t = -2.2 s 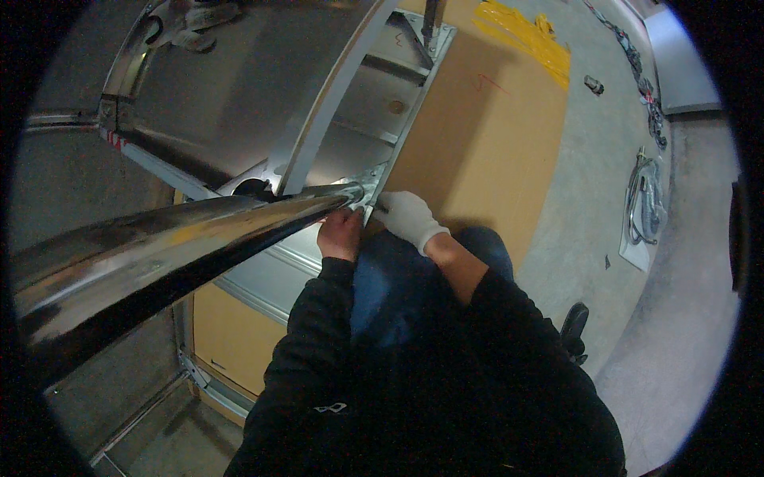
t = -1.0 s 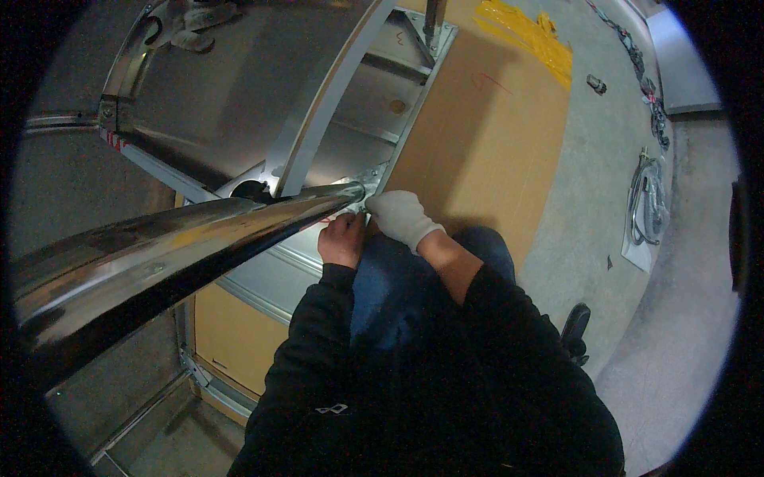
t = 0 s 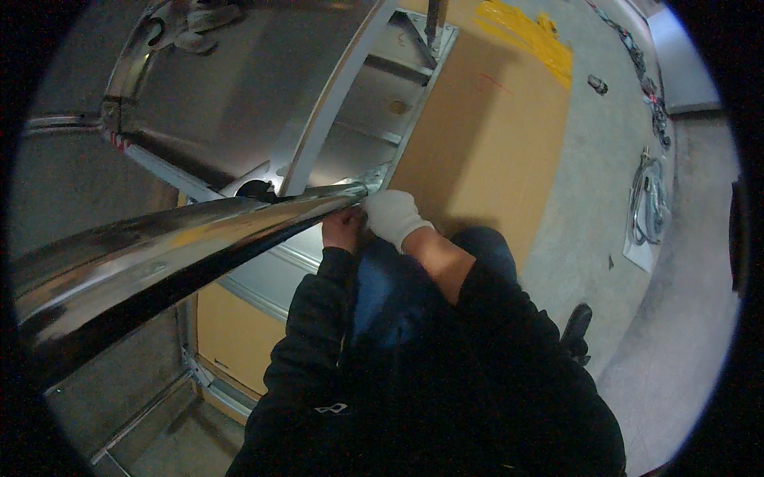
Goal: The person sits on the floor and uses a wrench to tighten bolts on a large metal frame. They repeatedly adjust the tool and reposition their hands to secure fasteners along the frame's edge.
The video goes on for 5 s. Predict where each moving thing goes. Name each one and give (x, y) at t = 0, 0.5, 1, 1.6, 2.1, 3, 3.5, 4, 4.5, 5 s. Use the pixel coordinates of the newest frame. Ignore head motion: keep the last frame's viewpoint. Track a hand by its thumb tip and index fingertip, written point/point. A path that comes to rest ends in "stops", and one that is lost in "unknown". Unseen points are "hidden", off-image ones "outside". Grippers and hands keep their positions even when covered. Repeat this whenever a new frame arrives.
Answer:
small metal wrench: hidden hidden hidden hidden (370, 210) hidden hidden hidden (364, 195) (359, 194)
right hand: (375, 216)/(374, 213) (372, 218)/(372, 217) (373, 216)/(373, 215) (369, 216)/(370, 215) (376, 215)/(377, 211) (369, 211)/(371, 212) (387, 212)/(381, 210) (377, 202)/(377, 199) (366, 185)/(367, 183) (367, 191)/(365, 184)

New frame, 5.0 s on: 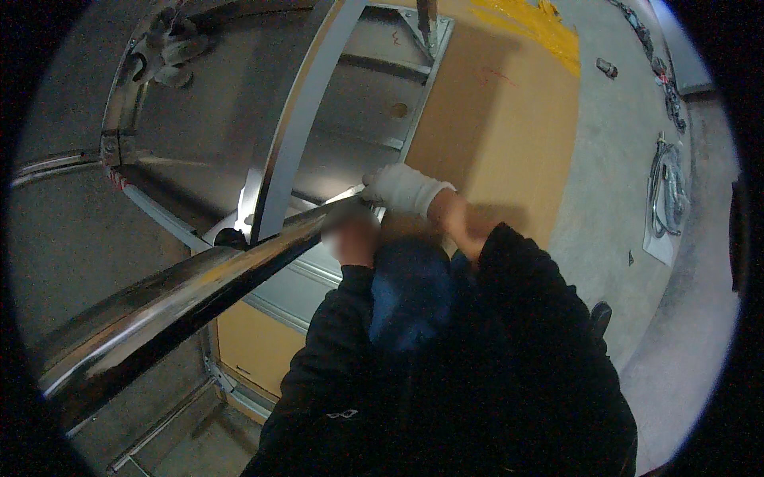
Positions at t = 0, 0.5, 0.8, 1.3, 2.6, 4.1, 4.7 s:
small metal wrench: (369, 202) (369, 195) (393, 228) (393, 222) (381, 223) stops
left hand: (367, 221)/(363, 218) (370, 229)/(366, 223) (372, 238)/(371, 229) (371, 228)/(365, 221) stops
right hand: (377, 198)/(375, 191) (372, 197)/(371, 192) (398, 234)/(393, 226) (394, 229)/(395, 220) (389, 233)/(391, 227) (388, 228)/(391, 223) (383, 229)/(391, 223)

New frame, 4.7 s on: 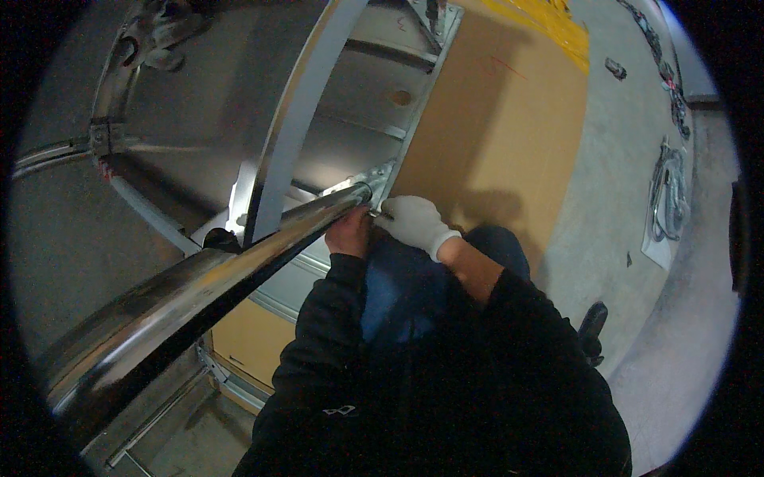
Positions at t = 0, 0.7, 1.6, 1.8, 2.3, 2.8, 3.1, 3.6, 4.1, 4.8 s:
left hand: (367, 216)/(365, 208) (366, 216)/(363, 207) (366, 214)/(359, 209) (366, 213)/(357, 210) (365, 211)/(359, 205) (365, 220)/(360, 210) (361, 220)/(356, 212) (355, 223)/(347, 213) (356, 224)/(353, 216) (361, 220)/(361, 208)

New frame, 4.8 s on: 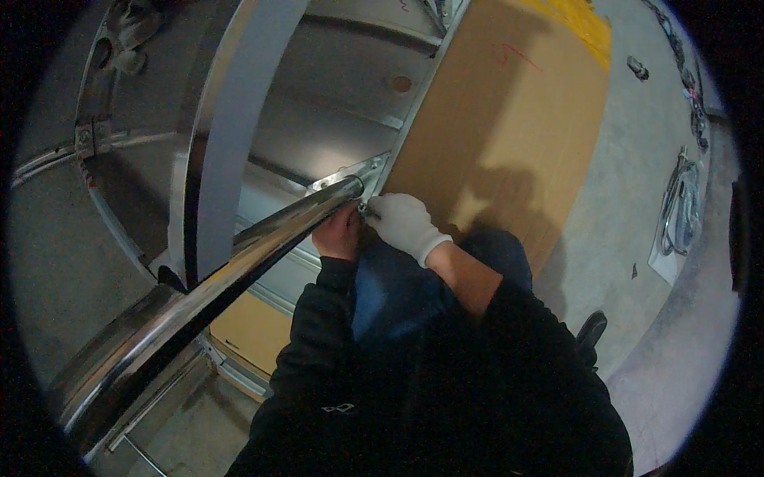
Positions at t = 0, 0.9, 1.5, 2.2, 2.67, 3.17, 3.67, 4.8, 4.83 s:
right hand: (371, 217)/(377, 214) (367, 223)/(370, 214) (373, 219)/(371, 208) (370, 218)/(374, 215) (372, 221)/(371, 217) (389, 204)/(385, 196) (376, 216)/(382, 209) (370, 218)/(374, 217) (371, 218)/(375, 217)

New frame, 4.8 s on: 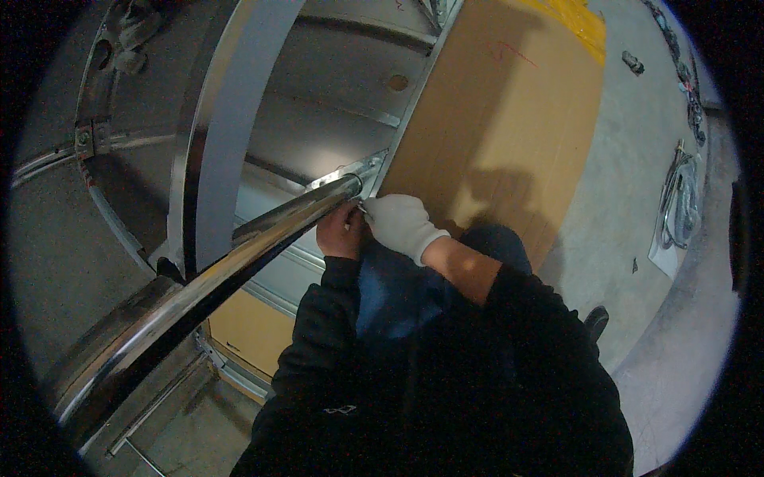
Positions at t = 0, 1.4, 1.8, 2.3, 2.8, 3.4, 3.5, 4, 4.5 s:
small metal wrench: (363, 210) (362, 205) (363, 206) (361, 206) (364, 200) (372, 192) (376, 189) (364, 194) (373, 216)
left hand: (358, 211)/(355, 202) (355, 210)/(355, 200) (356, 210)/(356, 199) (354, 207)/(353, 198) (359, 210)/(357, 202) (352, 200)/(338, 196) (355, 198)/(343, 194) (363, 204)/(356, 204) (360, 218)/(359, 210)
right hand: (370, 216)/(374, 215) (377, 215)/(373, 211) (376, 214)/(375, 211) (371, 215)/(371, 214) (379, 212)/(379, 209) (375, 195)/(386, 187) (372, 186)/(379, 182) (366, 175)/(373, 177) (379, 222)/(379, 212)

